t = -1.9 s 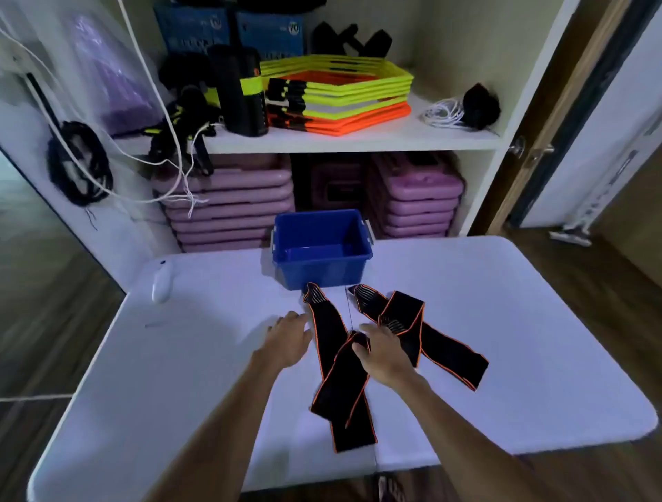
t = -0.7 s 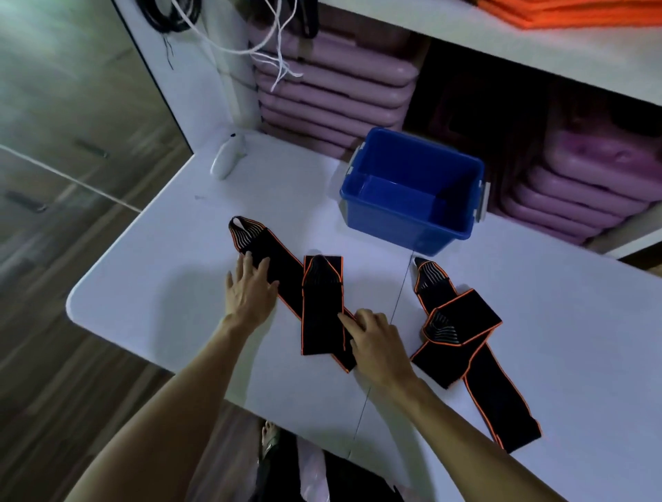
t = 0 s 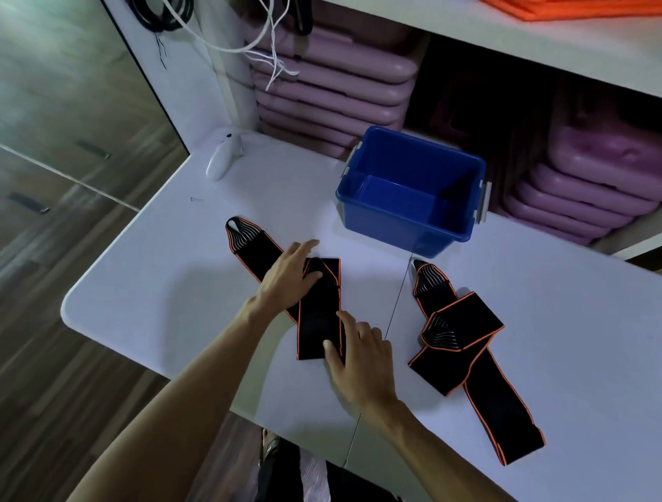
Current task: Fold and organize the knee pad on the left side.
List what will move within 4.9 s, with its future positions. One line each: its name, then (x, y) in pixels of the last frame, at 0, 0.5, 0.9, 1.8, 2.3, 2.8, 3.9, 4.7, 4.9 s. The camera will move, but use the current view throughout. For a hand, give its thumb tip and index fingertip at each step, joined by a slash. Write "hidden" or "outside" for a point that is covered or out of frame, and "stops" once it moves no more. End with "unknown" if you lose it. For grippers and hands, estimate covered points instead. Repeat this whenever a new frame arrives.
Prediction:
black knee wrap with orange trim: (310, 297) (304, 285) (294, 281) (289, 291) (289, 292) (287, 289) (288, 283) stops
left hand: (318, 272)/(316, 245) (262, 235)/(264, 242) (249, 239)/(252, 241) (229, 239)/(233, 213) (242, 226)/(238, 220) (234, 219)/(224, 214) (271, 246)/(260, 223) (305, 345)/(304, 332) (319, 376)/(311, 351)
right hand: (327, 341)/(340, 313) (332, 320)/(338, 298) (302, 346)/(322, 291) (326, 370)/(321, 326) (323, 366)/(322, 320) (320, 362)/(322, 323) (310, 368)/(319, 326) (335, 359)/(330, 328) (338, 358)/(329, 329)

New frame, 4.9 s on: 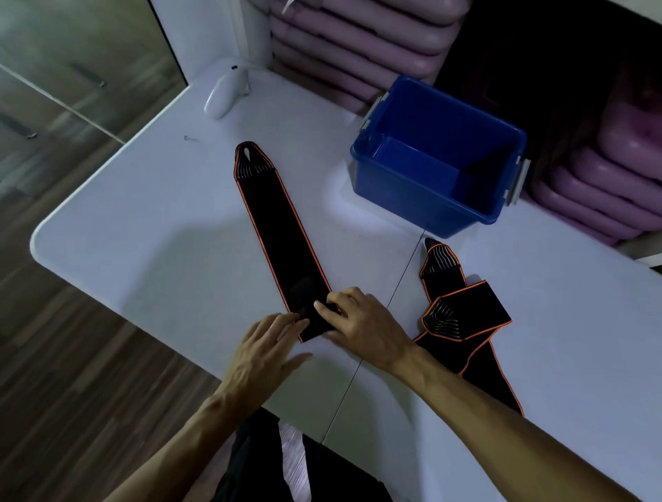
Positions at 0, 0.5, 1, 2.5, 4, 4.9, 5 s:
black knee wrap with orange trim: (282, 241) (282, 234) (277, 226) (289, 227) stops
left hand: (307, 348)/(301, 321) (297, 311)/(296, 303) (278, 280)/(280, 280) (289, 289)/(279, 265) (276, 228)/(271, 237) (281, 242)/(277, 227) (283, 240)/(277, 224)
right hand: (329, 331)/(323, 300) (320, 302)/(322, 298) (299, 265)/(308, 270) (301, 283)/(311, 259) (299, 230)/(308, 225) (292, 234)/(305, 228) (293, 234)/(302, 224)

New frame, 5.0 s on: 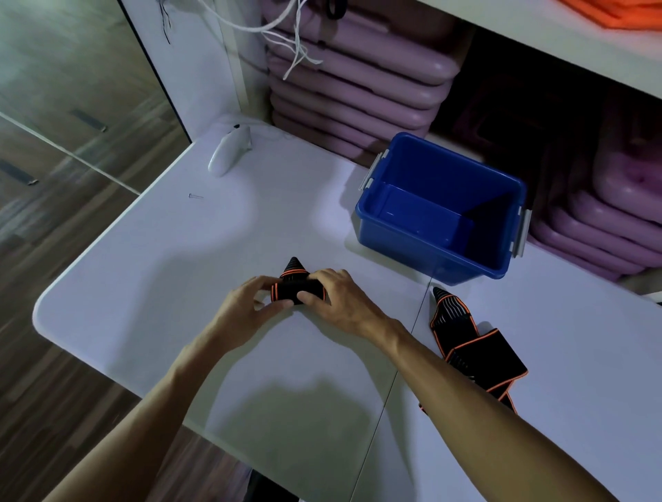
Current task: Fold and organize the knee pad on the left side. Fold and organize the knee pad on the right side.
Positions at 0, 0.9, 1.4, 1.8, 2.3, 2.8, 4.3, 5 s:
black knee wrap with orange trim: (296, 286) (364, 266) stops
black knee wrap with orange trim: (481, 361) (481, 361) (481, 361) (519, 402) (540, 428) (562, 448) (551, 452) (519, 422)
left hand: (292, 303)/(285, 285) (353, 276)/(359, 245) (362, 321)/(368, 293) (479, 414)/(479, 368) (472, 401)/(489, 371) (491, 372)/(507, 347) (464, 314)/(463, 304) (444, 298)/(433, 290)
right hand: (301, 294)/(309, 281) (363, 280)/(380, 264) (395, 319)/(427, 290) (521, 408)/(520, 391) (493, 447)/(504, 433) (532, 462)/(543, 441) outside/(580, 494) outside/(533, 466)

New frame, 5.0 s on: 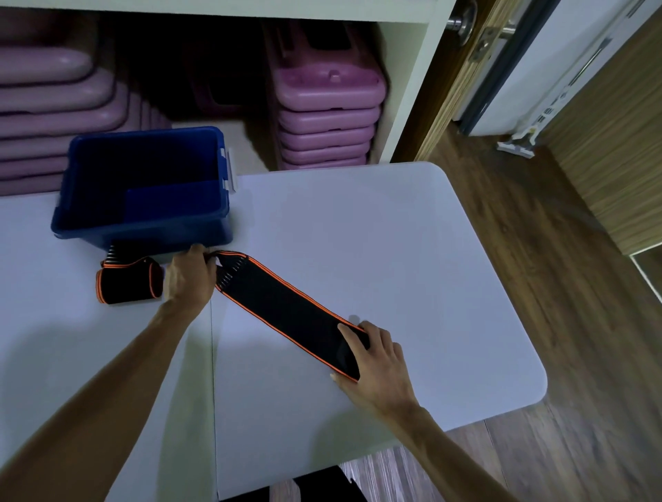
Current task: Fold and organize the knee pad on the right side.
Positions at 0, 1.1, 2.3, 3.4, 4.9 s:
black knee wrap with orange trim: (291, 313) (83, 370) (92, 367) (79, 360) (92, 358)
left hand: (212, 258)/(203, 258) (30, 360)/(9, 346) (89, 349)/(57, 328) (135, 418)/(128, 407) (99, 338)/(71, 320)
right hand: (332, 381)/(344, 332) (161, 411)/(165, 358) (153, 427)/(154, 370) (175, 411)/(167, 388) (142, 438)/(154, 391)

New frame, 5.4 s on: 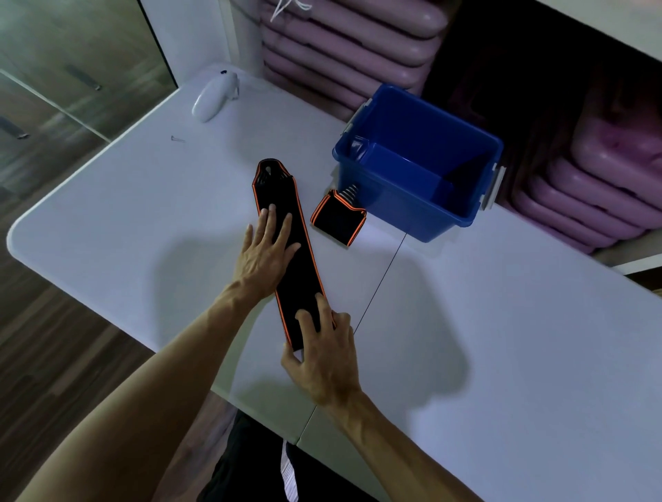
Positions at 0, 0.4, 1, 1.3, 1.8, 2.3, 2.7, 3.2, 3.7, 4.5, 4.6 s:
black knee wrap with orange trim: (291, 258) (291, 257) (290, 253) (290, 253) (285, 239) (285, 236) (286, 236) (291, 228) (292, 239) (281, 282) (282, 282)
left hand: (295, 244)/(284, 214) (295, 243)/(285, 214) (292, 350)/(295, 330) (297, 350)/(295, 326) (287, 293)/(289, 289) (281, 275)/(281, 273) (289, 295)/(282, 277) (281, 280)/(280, 269) (282, 256)/(279, 258) (283, 240)/(277, 223) (282, 236)/(274, 226)
right hand: (291, 346)/(304, 316) (289, 350)/(299, 316) (325, 338)/(308, 309) (327, 333)/(317, 312) (314, 282)/(310, 284) (310, 277)/(306, 262) (309, 279)/(305, 274) (302, 287)/(305, 264) (305, 262)/(308, 248) (303, 298)/(297, 282) (302, 297)/(296, 283)

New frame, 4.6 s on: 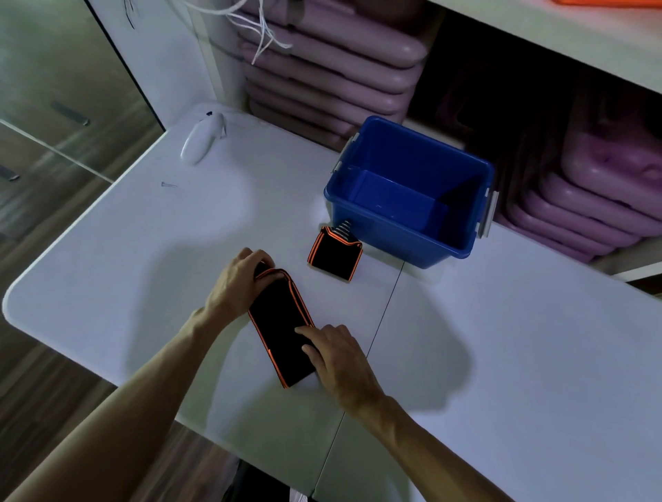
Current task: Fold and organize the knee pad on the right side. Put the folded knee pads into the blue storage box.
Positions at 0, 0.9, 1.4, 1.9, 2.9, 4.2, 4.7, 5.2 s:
black knee wrap with orange trim: (283, 327) (290, 323) (288, 322) (283, 310) (283, 303) (305, 320) (378, 189) (374, 178)
left hand: (280, 278)/(271, 267) (283, 299)/(283, 287) (289, 286)/(274, 283) (266, 282)/(275, 282) (275, 338)/(269, 310) (291, 337)/(303, 298) (356, 189)/(365, 142) (345, 170)/(350, 143)
right hand: (305, 344)/(297, 327) (306, 344)/(303, 325) (302, 353)/(300, 338) (296, 346)/(295, 324) (295, 336)/(296, 302) (305, 342)/(317, 301) (381, 209)/(404, 167) (379, 194)/(389, 170)

